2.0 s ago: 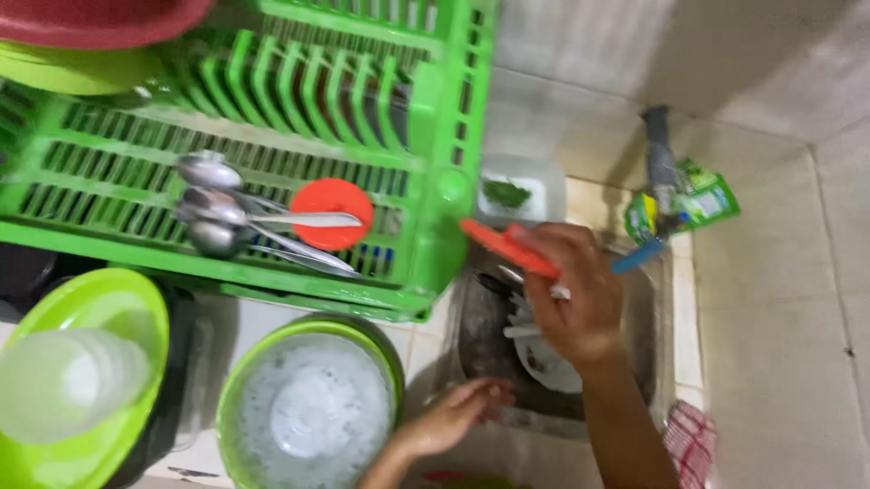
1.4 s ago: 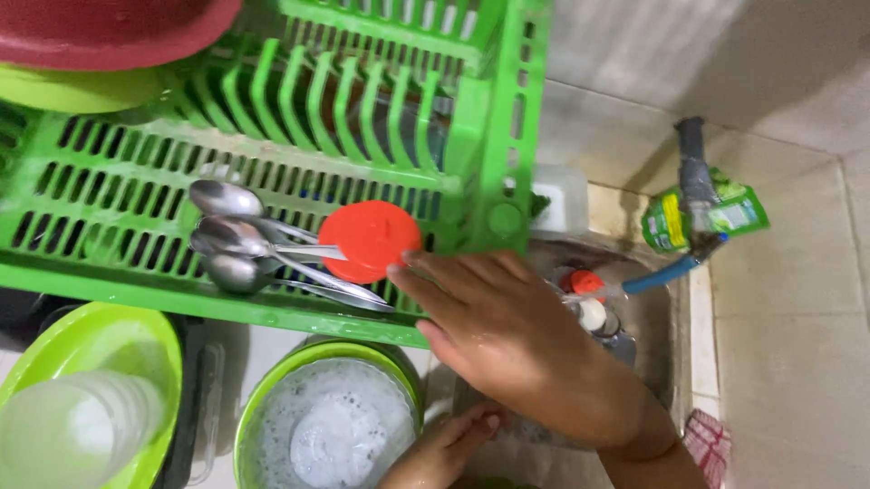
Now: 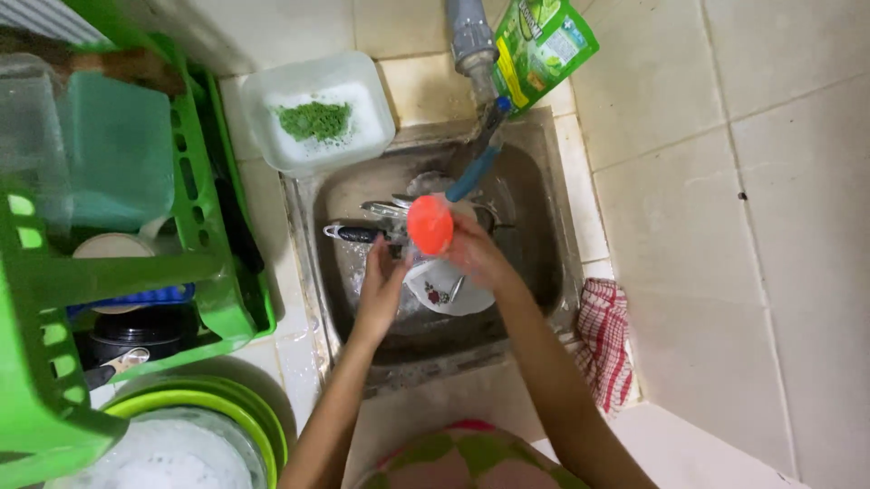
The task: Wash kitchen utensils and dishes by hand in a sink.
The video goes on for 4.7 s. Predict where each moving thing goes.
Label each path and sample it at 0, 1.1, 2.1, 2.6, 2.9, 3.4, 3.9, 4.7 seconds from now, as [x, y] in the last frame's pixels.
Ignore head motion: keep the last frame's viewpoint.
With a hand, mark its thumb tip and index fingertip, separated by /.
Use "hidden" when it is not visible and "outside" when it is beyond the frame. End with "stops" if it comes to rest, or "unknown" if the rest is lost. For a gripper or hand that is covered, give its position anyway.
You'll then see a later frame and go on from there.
left hand: [405, 259]/[387, 238] [431, 228]/[414, 227] [416, 215]/[428, 231] [407, 203]/[422, 222] [426, 227]/[423, 210] [396, 259]/[421, 219] [407, 222]/[409, 213] [418, 220]/[414, 219]
right hand: [452, 224]/[433, 215] [439, 220]/[440, 192] [447, 213]/[439, 216] [452, 208]/[437, 215] [448, 201]/[444, 199] [431, 216]/[425, 187] [439, 212]/[436, 202] [432, 212]/[427, 216]

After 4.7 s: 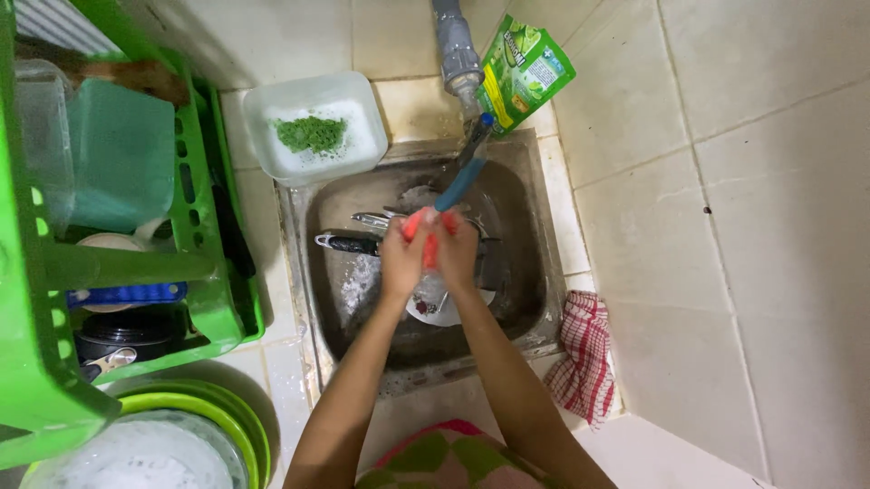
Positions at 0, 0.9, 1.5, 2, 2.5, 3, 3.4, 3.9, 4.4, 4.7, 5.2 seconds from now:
orange round plastic lid: [427, 236] [427, 230] [421, 227] [416, 249] [410, 254] [205, 196] [128, 247] outside hidden hidden hidden
metal spoon: hidden hidden hidden hidden hidden hidden hidden [384, 207] [384, 207] [395, 208] [405, 226]
left hand: [419, 223]/[416, 222] [419, 214]/[419, 206] [404, 217]/[405, 211] [413, 242]/[410, 231] [370, 255]/[376, 242] [369, 350]/[378, 341] [356, 350]/[367, 340] [351, 363]/[367, 357] [380, 256]/[372, 227] [377, 227]/[376, 205] [400, 228]/[412, 254]
right hand: [434, 215]/[429, 219] [435, 214]/[436, 200] [430, 219]/[429, 209] [433, 205]/[426, 217] [422, 257]/[402, 253] outside outside [438, 284]/[435, 283] [412, 229]/[418, 220] [417, 230]/[416, 217] [401, 208]/[397, 212]

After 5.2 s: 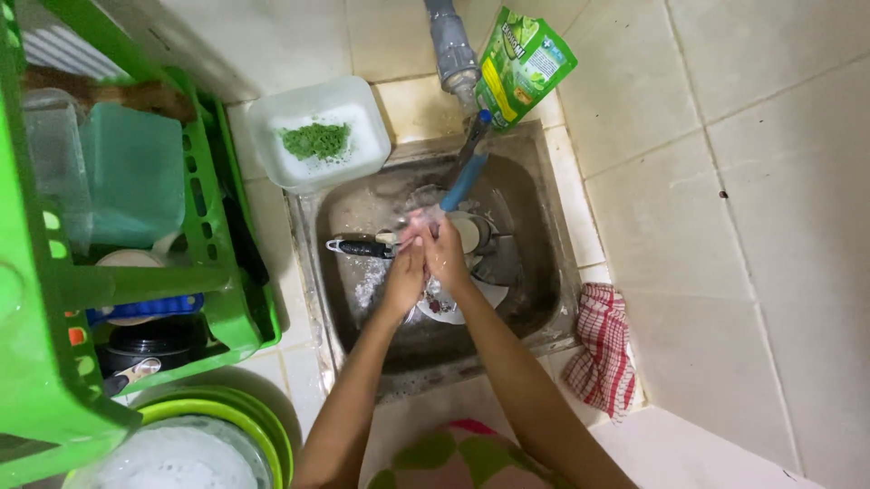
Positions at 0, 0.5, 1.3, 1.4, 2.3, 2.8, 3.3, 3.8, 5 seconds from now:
metal spoon: [423, 238] [427, 235] [425, 231] [425, 222] [428, 255] [420, 257] [424, 251] [424, 271] [421, 217]
left hand: [417, 240]/[431, 264] [432, 237]/[432, 261] [428, 244]/[424, 249] [420, 238]/[425, 242] [422, 256]/[426, 275] [401, 222]/[423, 224] [422, 236]/[417, 219] [434, 242]/[444, 253] [416, 234]/[413, 219]
right hand: [418, 220]/[414, 224] [434, 200]/[426, 217] [427, 204]/[422, 208] [421, 205]/[417, 216] [440, 204]/[433, 224] [428, 213]/[417, 207] [419, 202]/[417, 211] [431, 206]/[423, 210] [425, 189]/[415, 196]

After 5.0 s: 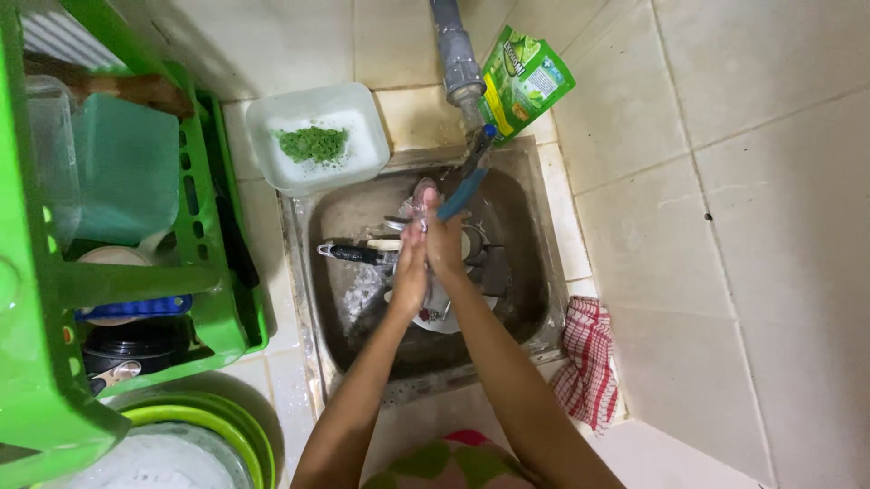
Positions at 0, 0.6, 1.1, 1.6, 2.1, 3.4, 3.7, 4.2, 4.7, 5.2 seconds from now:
metal spoon: [424, 224] [409, 234] [383, 251] [431, 251] [450, 268] [398, 241] [388, 267] [416, 247] [429, 236] [426, 240]
left hand: [418, 241]/[414, 225] [410, 235]/[411, 252] [387, 249]/[405, 253] [413, 212]/[419, 233] [400, 205]/[410, 230] [405, 238]/[405, 245] [397, 269]/[408, 257] [390, 232]/[399, 225] [418, 227]/[423, 252] [426, 246]/[424, 259]
right hand: [429, 196]/[418, 202] [408, 213]/[415, 232] [414, 206]/[427, 213] [427, 255]/[434, 265] [441, 253]/[434, 266] [412, 208]/[416, 228] [414, 205]/[422, 227] [441, 245]/[447, 276] [438, 208]/[426, 211] [428, 212]/[425, 215]

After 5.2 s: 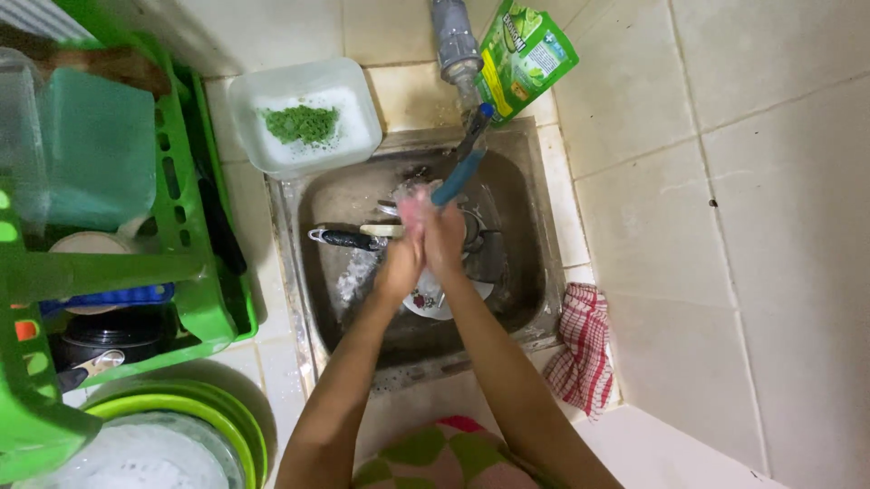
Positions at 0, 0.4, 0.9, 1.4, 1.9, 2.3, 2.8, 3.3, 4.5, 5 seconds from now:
metal spoon: [420, 224] [413, 212] [410, 246] [413, 236] [415, 232] [410, 235] [402, 270] [50, 249] hidden hidden
white plastic rice paddle: [389, 231] [389, 231] [389, 231] [389, 231] [389, 231] [389, 231] [389, 231] [389, 231] [389, 231] [421, 229]
left hand: [420, 231]/[418, 244] [397, 215]/[418, 249] [403, 242]/[412, 264] [411, 229]/[425, 241] [424, 245]/[428, 238] [411, 243]/[408, 247] [392, 252]/[401, 259] [359, 356]/[339, 324] [390, 369]/[396, 362] [382, 341]/[384, 331]
right hand: [422, 195]/[418, 199] [424, 202]/[421, 222] [412, 221]/[406, 218] [414, 208]/[402, 212] [423, 184]/[418, 193] [423, 176]/[419, 192] [408, 272]/[396, 271] [146, 268]/[143, 253] [449, 269]/[445, 246] [446, 232]/[447, 219]

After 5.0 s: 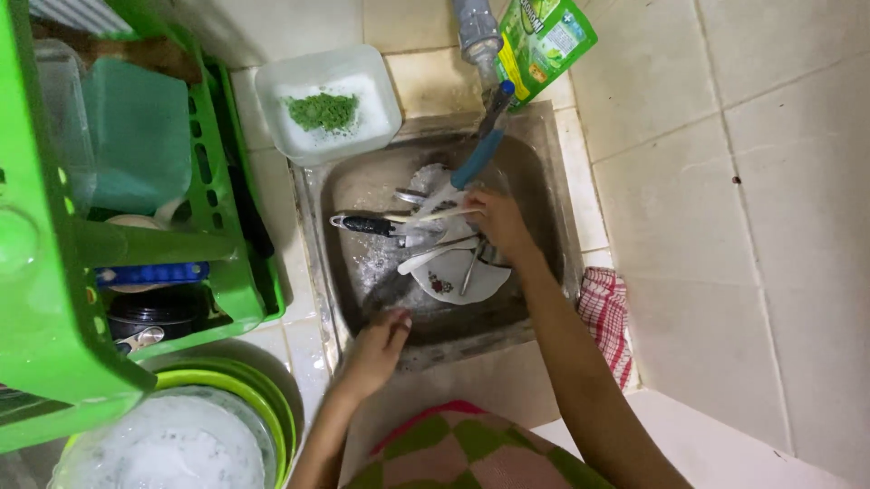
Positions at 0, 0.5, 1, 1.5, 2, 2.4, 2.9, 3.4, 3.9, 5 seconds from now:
white plastic rice paddle: [442, 215] [446, 216] [415, 238] [441, 206] [436, 210] [451, 205] [448, 195] [444, 222] [420, 205] [443, 178]
left hand: [405, 320]/[406, 312] [437, 237]/[433, 217] [394, 219]/[420, 243] [438, 224]/[449, 238] [432, 233]/[442, 239] [435, 226]/[448, 225] [428, 232]/[430, 237] [427, 258]/[432, 271] [413, 204]/[424, 214] [435, 229]/[434, 227]
right hand: [466, 218]/[467, 206] [452, 202]/[463, 187] [384, 193]/[403, 169] [448, 183]/[452, 181] [445, 194]/[438, 191] [454, 192]/[445, 185] [450, 195]/[458, 175] [427, 174]/[435, 166] [430, 197]/[425, 178] [444, 172]/[437, 190]

